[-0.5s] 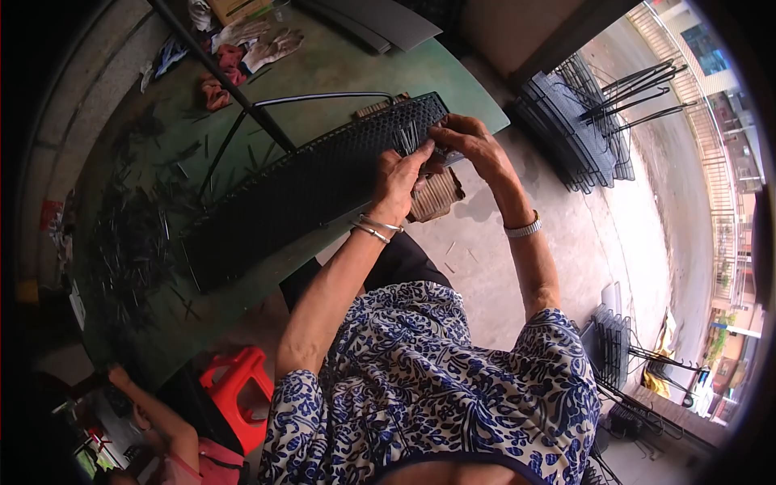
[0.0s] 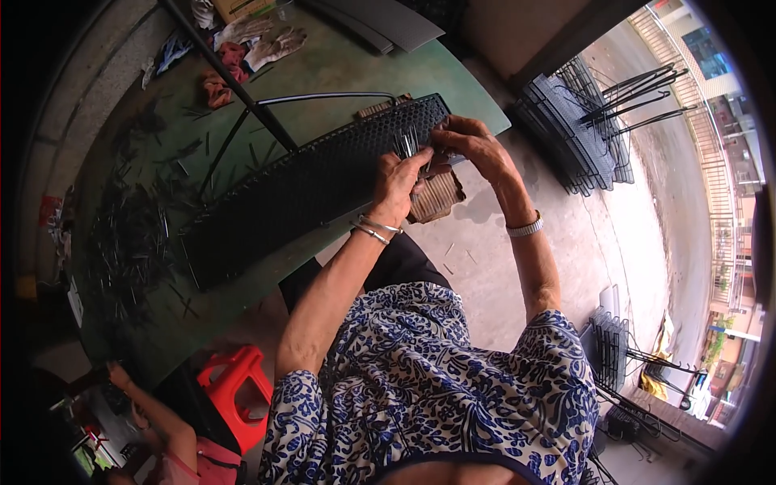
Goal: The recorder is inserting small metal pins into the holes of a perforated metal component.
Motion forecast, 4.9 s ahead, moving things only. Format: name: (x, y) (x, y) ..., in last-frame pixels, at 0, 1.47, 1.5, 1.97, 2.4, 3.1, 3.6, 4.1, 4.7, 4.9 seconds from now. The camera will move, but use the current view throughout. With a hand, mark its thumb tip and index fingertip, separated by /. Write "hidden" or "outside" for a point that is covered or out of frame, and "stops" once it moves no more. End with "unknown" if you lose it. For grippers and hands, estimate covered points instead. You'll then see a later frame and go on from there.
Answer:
right hand: (440, 132)/(439, 130) (443, 92)/(444, 89) (443, 92)/(443, 89) (438, 94)/(437, 91) (442, 126)/(440, 124) (446, 99)/(452, 95) (437, 144)/(437, 144) (462, 89)/(467, 91) (440, 94)/(443, 92) (443, 104)/(448, 104)

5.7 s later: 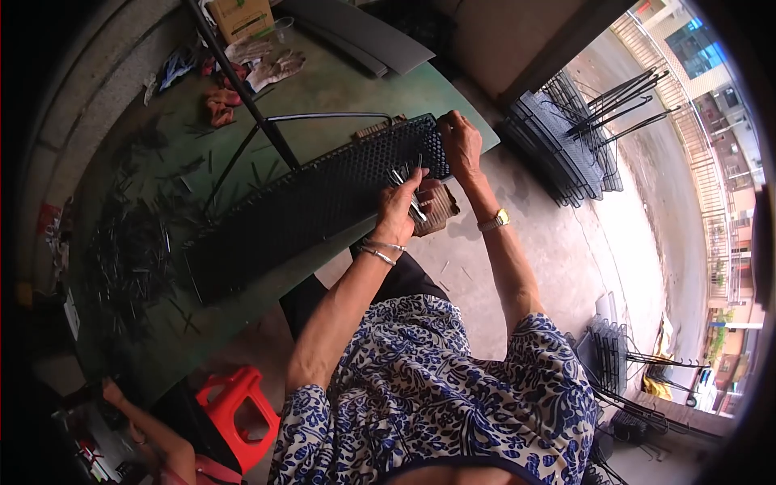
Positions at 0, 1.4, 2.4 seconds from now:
right hand: (446, 120)/(449, 120) (431, 137)/(432, 134) (435, 119)/(441, 117)

